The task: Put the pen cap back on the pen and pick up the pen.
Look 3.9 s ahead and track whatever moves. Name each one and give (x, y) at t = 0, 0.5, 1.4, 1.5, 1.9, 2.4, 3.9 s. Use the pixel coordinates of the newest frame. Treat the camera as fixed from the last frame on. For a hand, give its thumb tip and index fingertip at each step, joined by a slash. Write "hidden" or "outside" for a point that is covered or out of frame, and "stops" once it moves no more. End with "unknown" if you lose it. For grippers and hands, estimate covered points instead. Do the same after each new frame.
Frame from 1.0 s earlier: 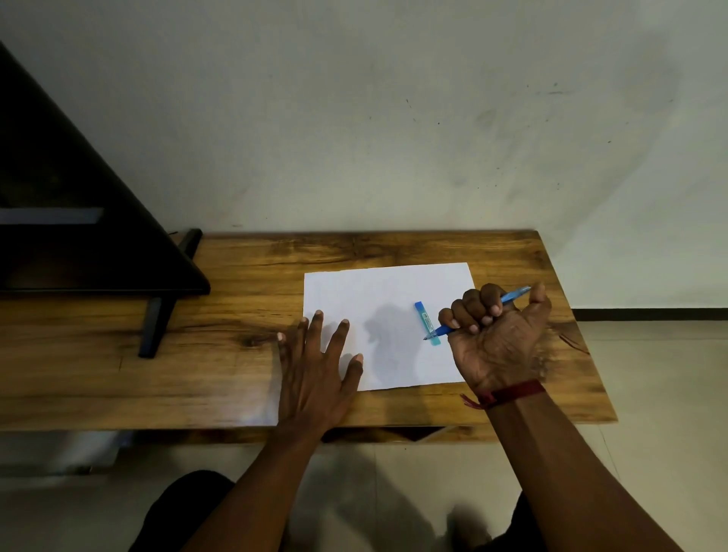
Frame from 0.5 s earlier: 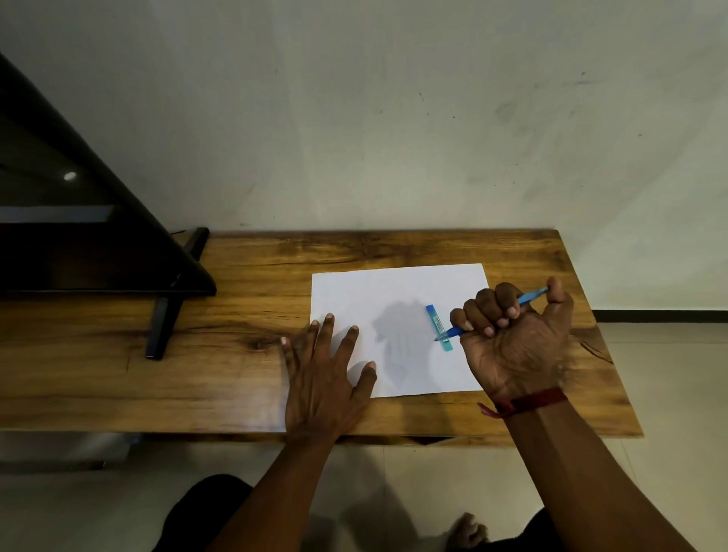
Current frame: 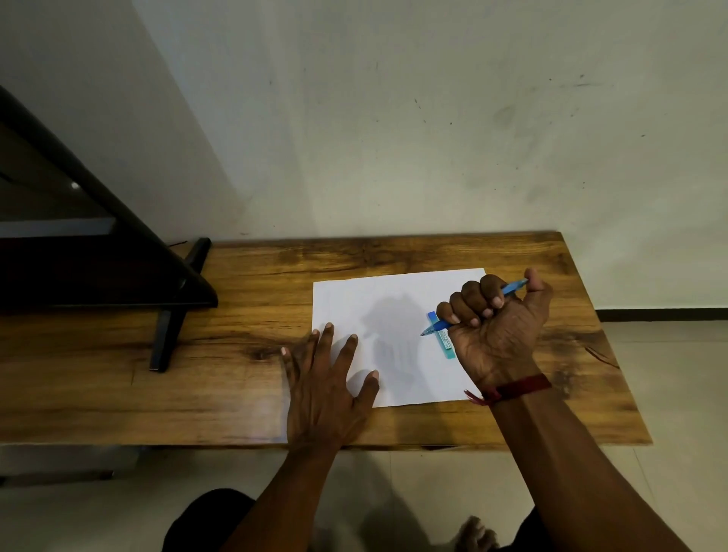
blue mechanical pencil-style pen: (475, 307) (465, 307) (458, 299) (458, 299) (457, 300) (469, 309) (458, 306)
right hand: (523, 268)/(495, 305) (507, 271)/(483, 305) (496, 262)/(474, 298) (499, 264)/(472, 298) (499, 260)/(475, 298) (521, 269)/(485, 309) (495, 270)/(474, 304)

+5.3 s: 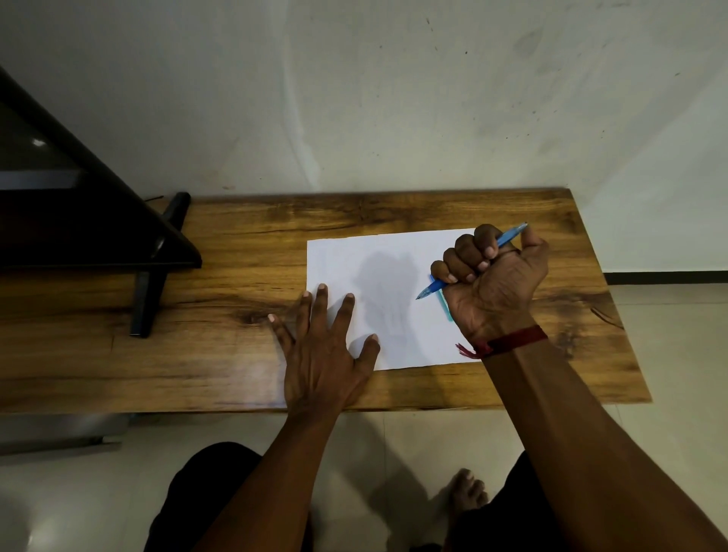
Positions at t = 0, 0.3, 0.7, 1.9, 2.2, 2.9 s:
blue mechanical pencil-style pen: (472, 262) (472, 262) (473, 261) (450, 254) (427, 263) (402, 291)
right hand: (523, 222)/(488, 259) (519, 223)/(492, 257) (520, 220)/(492, 255) (473, 225)/(439, 219) (421, 245)/(414, 236) (386, 273)/(404, 274)

